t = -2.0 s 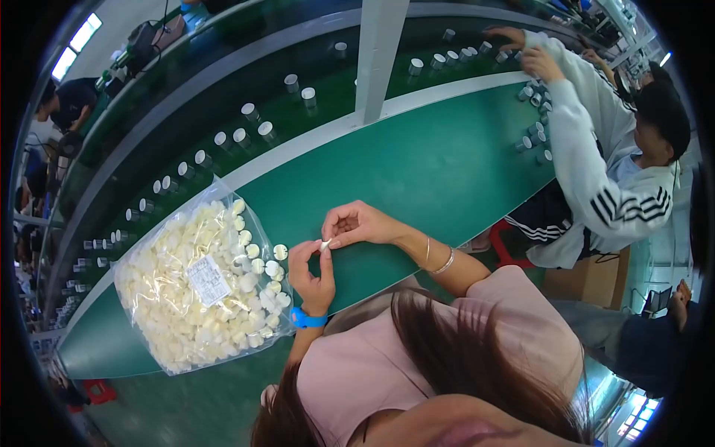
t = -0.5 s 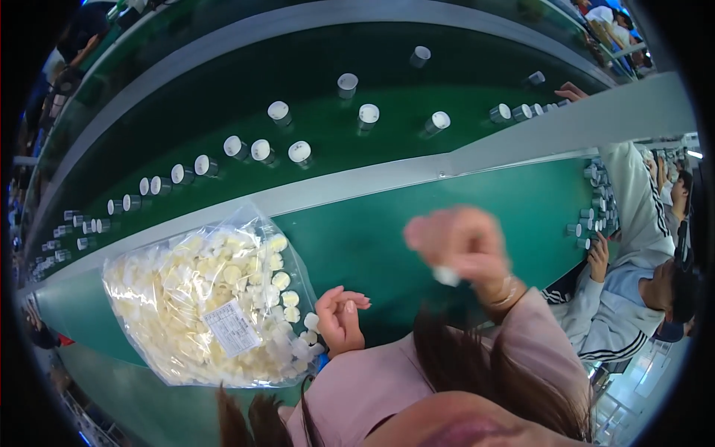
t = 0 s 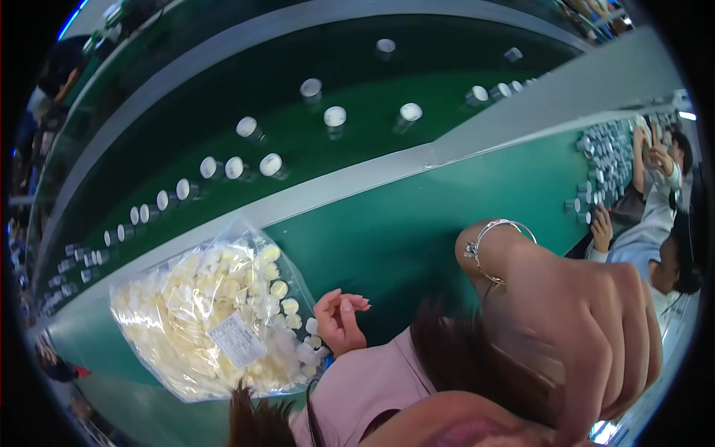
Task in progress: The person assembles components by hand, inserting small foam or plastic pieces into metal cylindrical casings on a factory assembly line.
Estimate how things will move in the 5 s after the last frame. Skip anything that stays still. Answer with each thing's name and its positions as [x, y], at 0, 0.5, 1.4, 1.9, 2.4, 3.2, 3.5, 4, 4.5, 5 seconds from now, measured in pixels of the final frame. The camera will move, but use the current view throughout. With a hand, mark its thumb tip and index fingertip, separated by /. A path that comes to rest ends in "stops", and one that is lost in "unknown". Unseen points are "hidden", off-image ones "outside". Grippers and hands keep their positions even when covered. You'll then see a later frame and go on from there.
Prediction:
white round plastic insert: hidden hidden hidden hidden [402, 295] hidden hidden hidden [408, 325] [410, 351]
silver cylindrical casing: hidden hidden [529, 126] [358, 298] [359, 293] [371, 301] [371, 301] [371, 301] [370, 325] [389, 354]
left hand: [343, 302]/[336, 290] [335, 295]/[331, 283] [339, 287]/[337, 278] [368, 304]/[357, 288] [373, 300]/[363, 281] [379, 324]/[364, 303] [368, 333]/[351, 316] [372, 324]/[355, 303] [376, 330]/[361, 317] [392, 362]/[385, 342]
right hand: [603, 411]/[582, 388] [623, 307]/[607, 290] [539, 126]/[539, 129] [367, 299]/[378, 294] [381, 308]/[382, 283] [596, 352]/[621, 332] [600, 370]/[619, 357] [601, 379]/[621, 363] [407, 333]/[408, 317] [410, 359]/[407, 347]

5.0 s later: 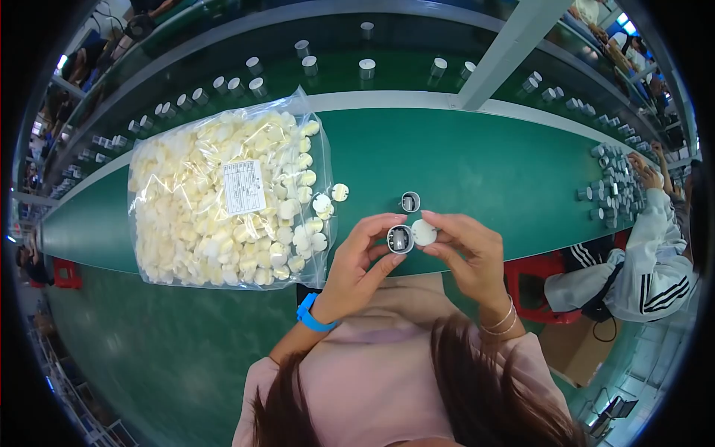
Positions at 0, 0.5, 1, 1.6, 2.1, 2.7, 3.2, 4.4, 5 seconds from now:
white round plastic insert: [423, 232] [413, 250] [393, 250] [403, 254] [407, 267] [408, 271] [409, 267] [380, 272] [374, 273]
silver cylindrical casing: [400, 239] [409, 246] [392, 249] [402, 250] [407, 261] [405, 267] [406, 264] [386, 268] [380, 269]
left hand: [399, 259]/[399, 221] [399, 261]/[409, 227] [398, 252]/[400, 230] [399, 249]/[409, 231] [392, 271]/[406, 233] [392, 275]/[402, 242] [394, 273]/[402, 238] [385, 262]/[395, 252] [375, 263]/[378, 252]
right hand: [421, 252]/[423, 218] [411, 264]/[415, 234] [395, 268]/[397, 238] [404, 261]/[408, 233] [408, 271]/[413, 241] [400, 266]/[405, 251] [401, 258]/[404, 248] [388, 275]/[400, 254] [396, 273]/[388, 248]

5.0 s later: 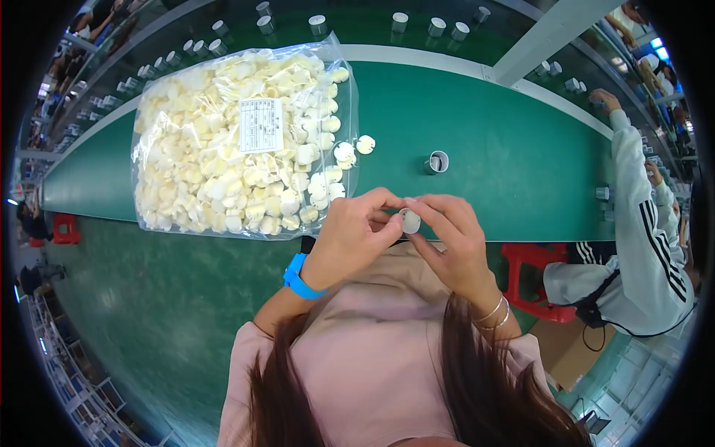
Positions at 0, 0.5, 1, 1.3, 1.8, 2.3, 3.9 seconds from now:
white round plastic insert: [409, 221] [427, 217] [429, 224] [418, 204] [406, 200] [458, 46] [406, 9]
silver cylindrical casing: [409, 221] [427, 217] [428, 223] [417, 204] [406, 199] [456, 49] [405, 13]
white round plastic insert: [365, 144] [365, 144] [365, 144] [365, 144] [365, 144] [365, 144] [397, 172]
left hand: [395, 219]/[398, 209] [411, 232]/[414, 201] [410, 238]/[408, 207] [401, 215]/[399, 185] [393, 209]/[396, 186] [385, 182]/[385, 156] [391, 167]/[398, 150]
right hand: [416, 233]/[414, 203] [416, 231]/[424, 212] [420, 237]/[420, 216] [415, 220]/[423, 196] [414, 217]/[414, 198] [455, 59]/[455, 38] [426, 186]/[435, 155]

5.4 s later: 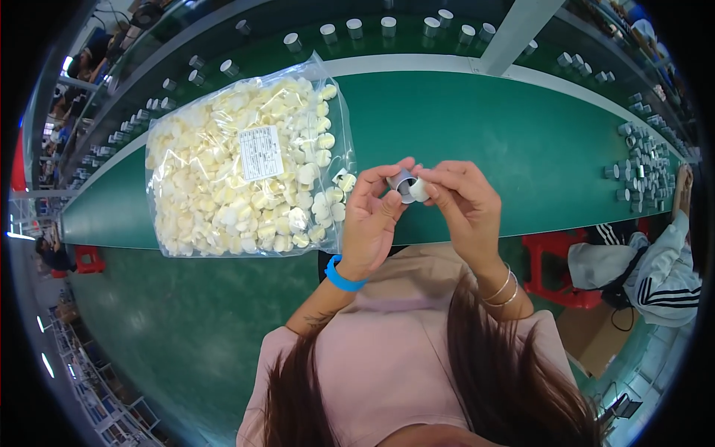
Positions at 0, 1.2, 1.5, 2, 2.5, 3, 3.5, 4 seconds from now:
silver cylindrical casing: [404, 186] [404, 194] [407, 203] [405, 207] [400, 207] [400, 211] [412, 204] [409, 193]
white round plastic insert: [420, 190] [405, 202] [409, 207] [408, 209] [404, 209] [404, 214] [413, 206] [408, 191]
left hand: [397, 191]/[397, 166] [391, 207]/[395, 174] [393, 206]/[404, 178] [399, 204]/[406, 179] [399, 201]/[404, 174] [401, 208]/[404, 178] [395, 205]/[397, 180] [396, 197]/[399, 173]
right hand: [431, 186]/[425, 169] [413, 205]/[415, 193] [414, 218]/[414, 201] [417, 212]/[420, 203] [424, 209]/[423, 203] [421, 214]/[421, 208] [416, 209]/[417, 208] [409, 215]/[406, 194]

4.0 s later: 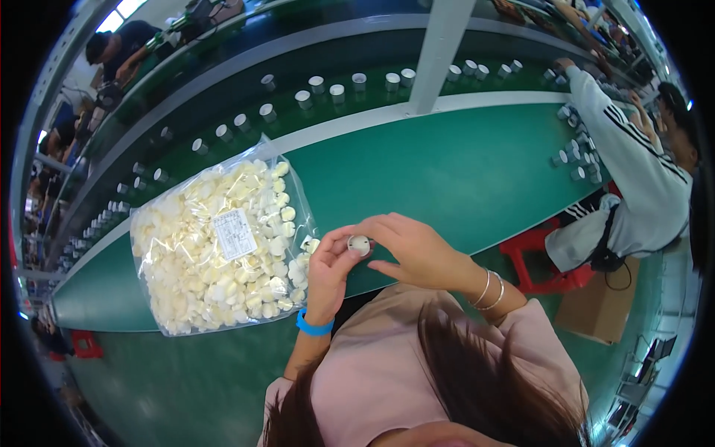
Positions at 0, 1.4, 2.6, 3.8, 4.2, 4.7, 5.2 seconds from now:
silver cylindrical casing: [359, 246] hidden [241, 166] stops
white round plastic insert: [359, 245] hidden [239, 163] stops
silver cylindrical casing: [359, 82] [359, 82] [268, 272] [297, 266] [308, 259] [306, 255] [293, 284]
white round plastic insert: hidden hidden [316, 229] [364, 212] [368, 207] [347, 204] [322, 265]
left hand: [358, 249]/[356, 228] [345, 239]/[336, 222] [296, 281]/[291, 257] [312, 267]/[298, 243] [322, 261]/[308, 238] [301, 262]/[301, 233] [298, 289]/[290, 255]
right hand: [371, 262]/[364, 246] [352, 99]/[356, 85] [321, 233]/[313, 225] [370, 217]/[362, 205] [370, 212]/[364, 199] [358, 212]/[339, 195] [335, 271]/[314, 250]

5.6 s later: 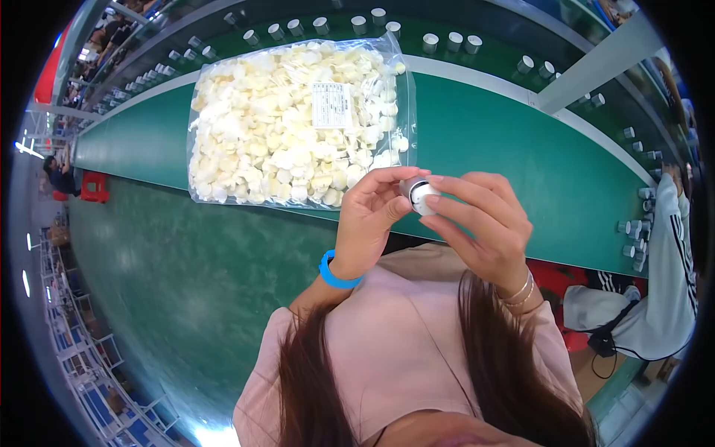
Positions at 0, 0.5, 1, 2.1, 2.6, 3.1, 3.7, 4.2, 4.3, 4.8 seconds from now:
silver cylindrical casing: [406, 186] [418, 192] [424, 198] [431, 200] [429, 196] [433, 185] [462, 37] [469, 39] stops
white round plastic insert: [426, 199] [425, 198] [430, 203] [439, 204] [429, 197] [434, 186] [462, 32] [470, 35] stops
right hand: [433, 219]/[438, 199] [432, 216]/[433, 199] [437, 213]/[436, 202] [450, 212]/[447, 208] [437, 203]/[439, 197] [435, 199]/[432, 177] [459, 46]/[462, 35] [398, 106]/[403, 98] [387, 115]/[394, 108] [450, 166]/[445, 154]

